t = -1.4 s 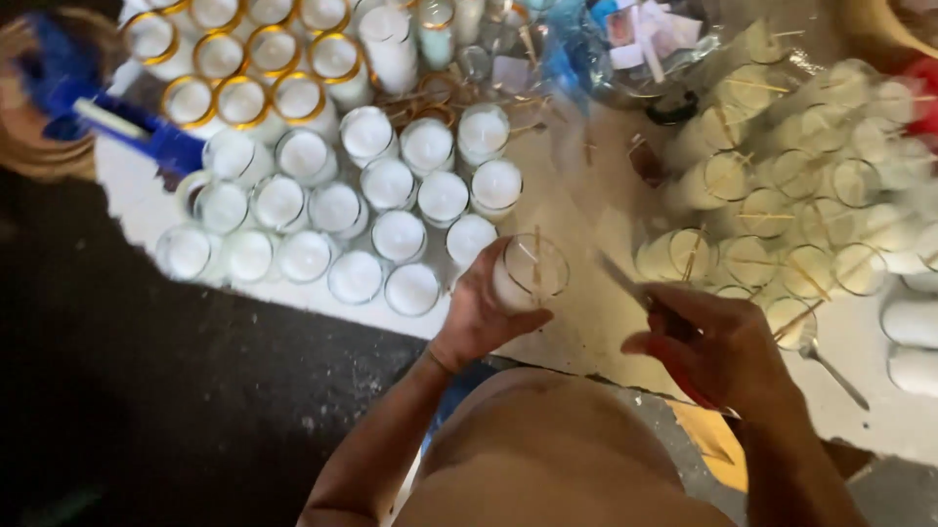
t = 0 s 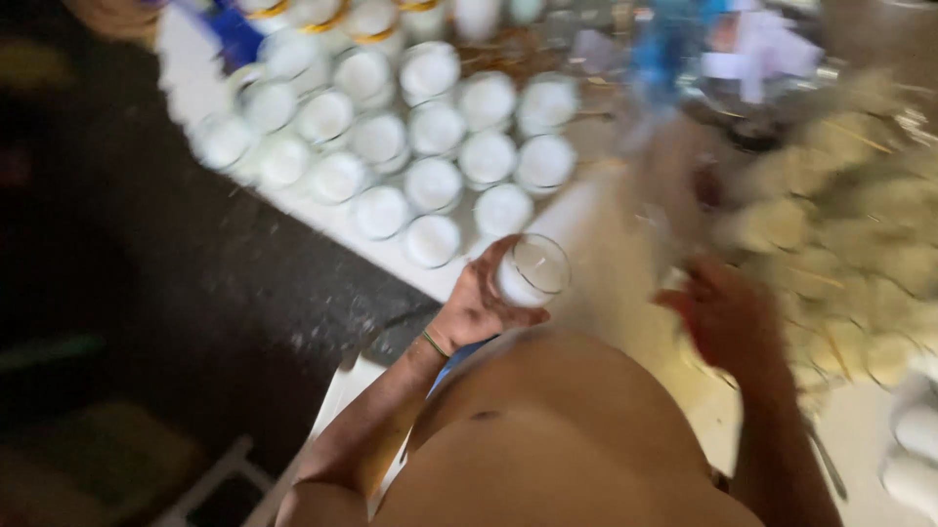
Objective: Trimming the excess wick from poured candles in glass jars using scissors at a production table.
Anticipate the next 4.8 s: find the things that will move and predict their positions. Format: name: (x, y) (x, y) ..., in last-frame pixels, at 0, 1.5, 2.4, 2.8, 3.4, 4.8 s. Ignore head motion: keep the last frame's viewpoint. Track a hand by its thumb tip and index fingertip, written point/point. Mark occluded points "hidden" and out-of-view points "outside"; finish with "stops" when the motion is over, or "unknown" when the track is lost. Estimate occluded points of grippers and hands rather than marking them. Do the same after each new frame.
red-handled scissors: (686, 300) (667, 289) (691, 345) (648, 306) (645, 286) (680, 292)
white candle in glass jar: (532, 271) (324, 210) stops
white candle in glass jar: hidden (693, 281) (626, 277) (585, 257) (574, 241) (380, 267)
left hand: (543, 319)/(520, 239) (336, 238)/(271, 213) (627, 316)/(627, 244) (592, 305)/(587, 221) (588, 288)/(572, 204) (411, 280)/(356, 257)
right hand: (657, 304)/(682, 272) (674, 298)/(676, 286) (675, 363)/(686, 336) (633, 341)/(651, 306) (638, 306)/(633, 271) (653, 302)/(682, 313)

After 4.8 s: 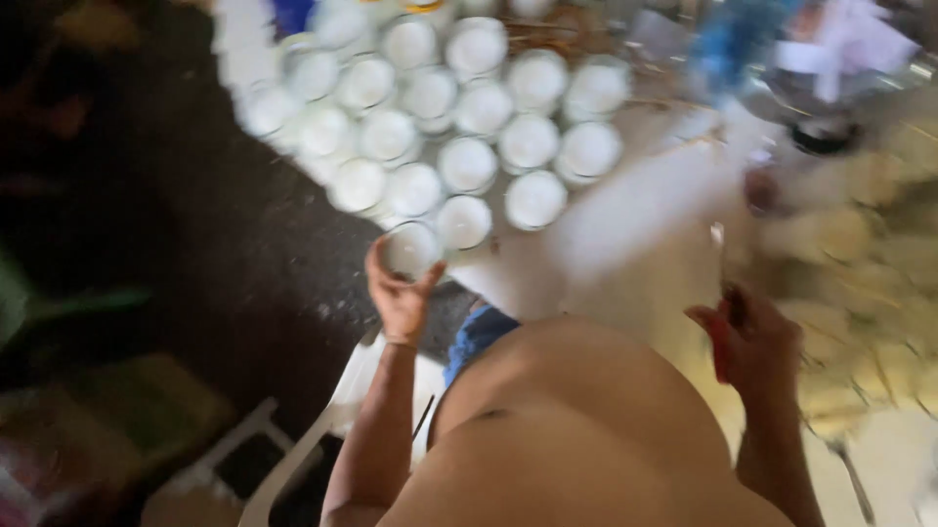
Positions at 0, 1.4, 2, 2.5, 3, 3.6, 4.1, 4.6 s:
red-handled scissors: (724, 305) (707, 299) (694, 314) (694, 305) (865, 312) (800, 317) (745, 288) (759, 329)
white candle in glass jar: (410, 250) (445, 238) stops
white candle in glass jar: (831, 236) (636, 272) (611, 267) (617, 263) (557, 283) (513, 281) stops
white candle in glass jar: (881, 367) (881, 367) (881, 367) (881, 367) (881, 367) (881, 367) (787, 374) (783, 333)
left hand: (441, 265)/(387, 238) (660, 331)/(653, 233) (624, 325)/(626, 228) (630, 323)/(626, 222) (563, 327)/(541, 254) (515, 309)/(485, 263) (527, 344)/(506, 344) (643, 330)/(642, 237)
right hand: (693, 312)/(723, 326) (690, 311)/(705, 278) (680, 332)/(677, 296) (684, 315)/(674, 287) (841, 323)/(861, 302) (798, 327)/(803, 318) (728, 300)/(741, 280) (703, 359)/(757, 330)

